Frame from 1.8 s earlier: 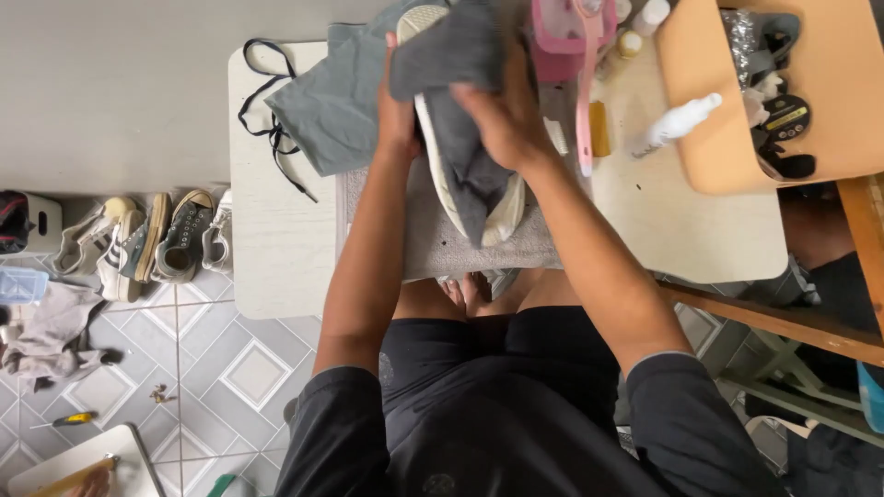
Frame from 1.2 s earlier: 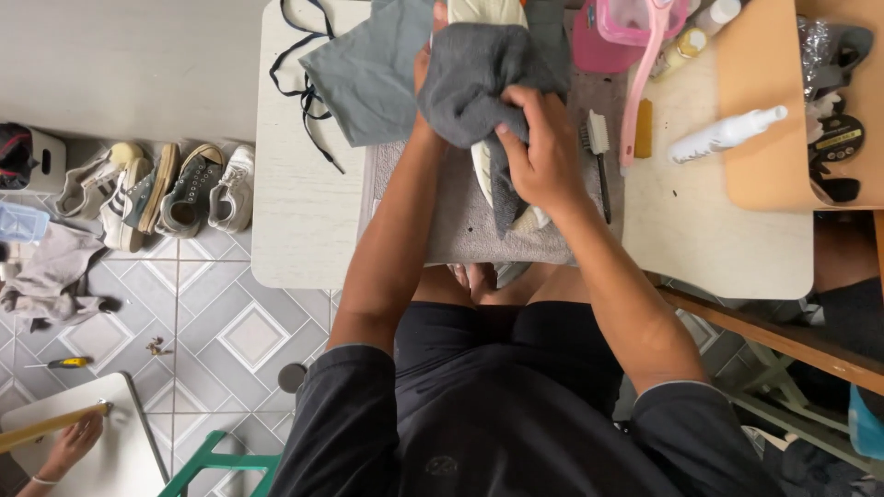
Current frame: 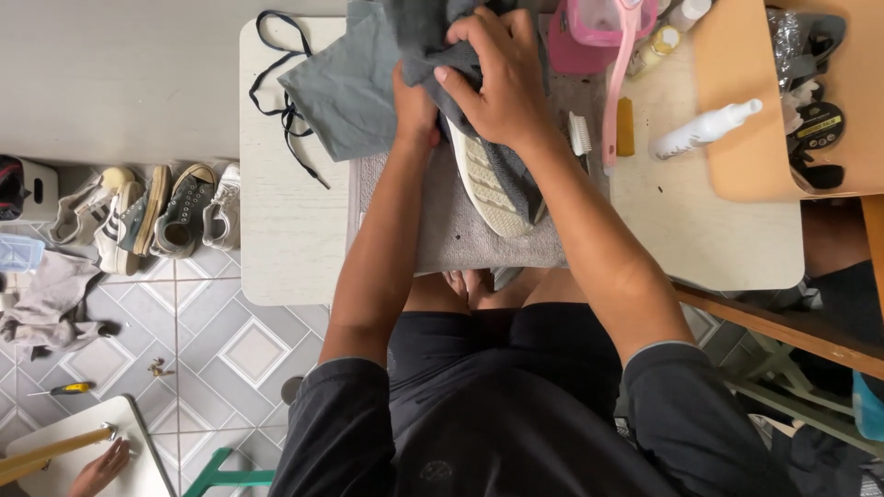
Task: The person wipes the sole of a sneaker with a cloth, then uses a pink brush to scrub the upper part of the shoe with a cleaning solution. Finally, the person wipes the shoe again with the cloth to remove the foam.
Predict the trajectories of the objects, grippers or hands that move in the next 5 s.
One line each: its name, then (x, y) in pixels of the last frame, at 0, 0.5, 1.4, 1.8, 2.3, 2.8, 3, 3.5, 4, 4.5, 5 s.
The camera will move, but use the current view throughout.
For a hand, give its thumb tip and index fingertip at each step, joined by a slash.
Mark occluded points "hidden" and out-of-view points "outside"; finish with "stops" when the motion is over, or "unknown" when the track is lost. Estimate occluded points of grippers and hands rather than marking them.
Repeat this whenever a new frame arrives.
navy sneaker with white sole: (477, 138) (462, 78) (462, 81) (472, 105) (477, 126) (460, 96) (474, 110) (464, 89) (495, 101) (509, 75) (477, 24)
dark gray cloth: (449, 62) (479, 146) (491, 164) (506, 226) (476, 96) (507, 181) (534, 268) (516, 184) (841, 348) (767, 242) (746, 234)
left hand: (431, 52)/(434, 57) (408, 24)/(414, 80) (405, 21)/(446, 53) (408, 24)/(447, 51) (405, 22)/(448, 48) (404, 25)/(435, 66) (407, 24)/(446, 56) (406, 25)/(447, 48) (420, 17)/(411, 24) outside outside
right hand: (438, 77)/(448, 39) (488, 196)/(489, 190) (475, 207)/(499, 171) (536, 253)/(547, 252) (428, 123)/(462, 31) (506, 213)/(521, 214) (541, 287)/(555, 272) (515, 214)/(494, 194) (876, 340)/(882, 298) (699, 263)/(715, 239) (690, 288)/(705, 275)

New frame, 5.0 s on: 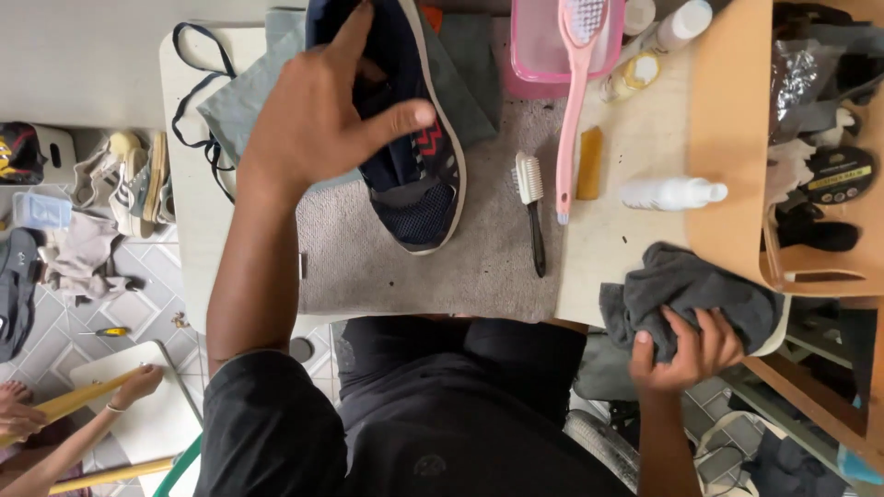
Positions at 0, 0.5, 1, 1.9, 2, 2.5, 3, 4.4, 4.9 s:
navy sneaker with white sole: (401, 124) (384, 119) (392, 151) (406, 171) (402, 178) (422, 241) (437, 229) (451, 227) (453, 229)
dark gray cloth: (688, 297) (662, 307) (696, 279) (698, 274) (697, 274) (703, 302) stops
pink long-handled brush: (575, 97) (575, 97) (575, 97) (575, 97) (575, 97) (575, 97) (575, 97) (593, 120) (594, 139)
left hand: (422, 103)/(384, 12) (389, 124)/(362, 105) (350, 132)/(356, 126) (394, 164)/(358, 152) (379, 153)/(353, 154) (408, 197)/(376, 212) (444, 189)/(409, 199) (446, 187)/(415, 199) (448, 189)/(433, 200)
right hand: (645, 330)/(662, 311) (623, 334)/(639, 318) (662, 323)/(679, 304) (667, 316)/(682, 296) (668, 313)/(682, 293) (629, 357)/(654, 320) (464, 363)/(445, 268) (575, 166)/(609, 123) (601, 172)/(581, 162)

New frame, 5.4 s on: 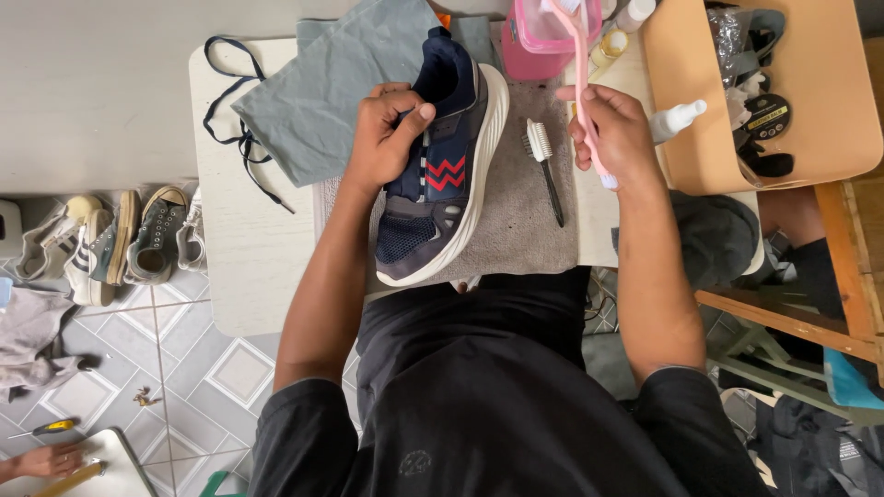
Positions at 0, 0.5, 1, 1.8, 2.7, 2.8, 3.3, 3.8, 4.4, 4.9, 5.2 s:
pink long-handled brush: (581, 80) (597, 83) (586, 96) (506, 202) (508, 196) (522, 182) (513, 185) (514, 192) (518, 196) (515, 227) (510, 215)
left hand: (430, 102)/(407, 134) (443, 119)/(419, 131) (437, 116)/(414, 132) (422, 112)/(402, 130) (424, 114)/(404, 132) (424, 114)/(403, 132) (423, 114)/(402, 132) (424, 113)/(404, 132) (422, 112)/(402, 131) stops
right hand: (585, 91)/(556, 94) (593, 95)/(566, 100) (585, 115)/(561, 125) (527, 217)/(524, 241) (529, 219)/(526, 243) (533, 215)/(530, 241) (527, 218)/(527, 243) (528, 226)/(533, 252) (535, 231)/(539, 257) (535, 232)/(540, 261) (531, 252)/(533, 277)

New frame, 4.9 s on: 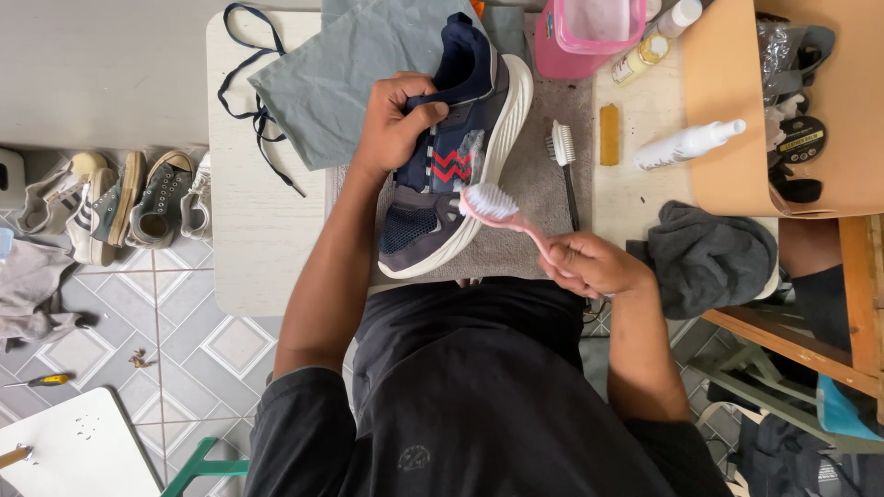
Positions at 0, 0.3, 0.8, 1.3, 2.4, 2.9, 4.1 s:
pink long-handled brush: (530, 231) (527, 219) (516, 245) (598, 153) (601, 112) (533, 169) (513, 187)
right hand: (551, 239)/(552, 268) (545, 259)/(544, 284) (543, 261)/(542, 285) (586, 194)/(567, 220) (606, 149)/(585, 164) (547, 213)/(545, 233) (542, 221)/(553, 246)

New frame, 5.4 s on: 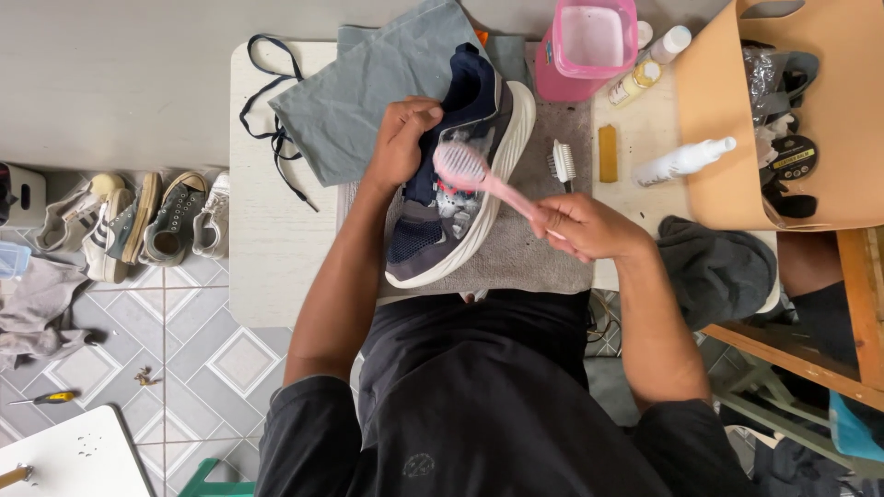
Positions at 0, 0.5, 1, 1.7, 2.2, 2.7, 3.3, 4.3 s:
pink long-handled brush: (514, 199) (521, 189) (540, 167) (620, 124) (626, 101) (522, 190) (524, 207) (528, 178)
left hand: (439, 111)/(430, 138) (436, 110)/(433, 139) (439, 118)/(432, 140) (445, 122)/(437, 136) (439, 119)/(439, 134) (428, 125)/(424, 130) stops
right hand: (541, 203)/(542, 233) (548, 207)/(548, 239) (559, 200)/(550, 233) (610, 165)/(584, 179) (622, 128)/(599, 132) (549, 223)/(541, 247) (560, 217)/(556, 249) (553, 209)/(551, 243)

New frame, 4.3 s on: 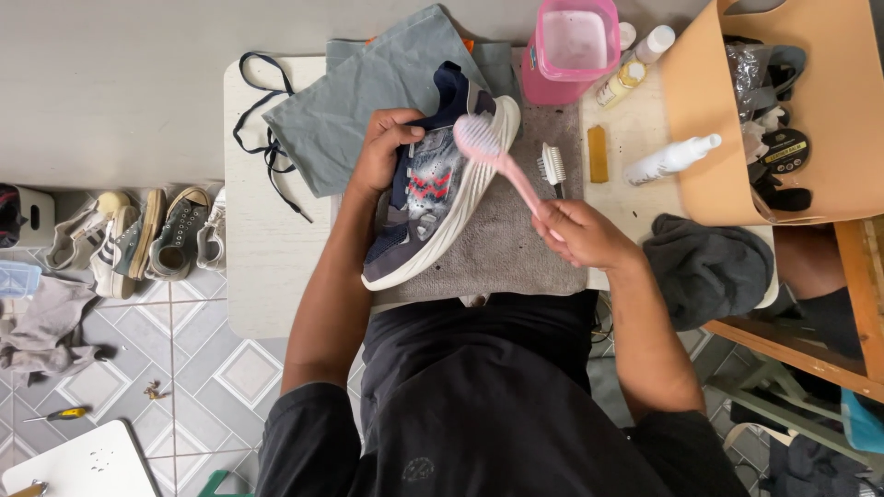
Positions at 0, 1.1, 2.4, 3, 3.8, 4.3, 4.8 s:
navy sneaker with white sole: (439, 174) (441, 177) (443, 176) (442, 176) (446, 176) (439, 160) (423, 139)
pink long-handled brush: (518, 179) (497, 195) (517, 221) (517, 221) (511, 265) (624, 129) (606, 94)
left hand: (418, 134)/(421, 136) (419, 124)/(427, 134) (423, 123)/(434, 131) (424, 126)/(434, 133) (427, 134)/(432, 139) (411, 116)/(409, 134) (375, 89)/(377, 118)
right hand: (544, 210)/(544, 243) (525, 214)/(531, 250) (549, 233)/(559, 267) (551, 232)/(559, 268) (539, 272)/(558, 305) (614, 175)/(591, 192) (599, 126)/(579, 140)

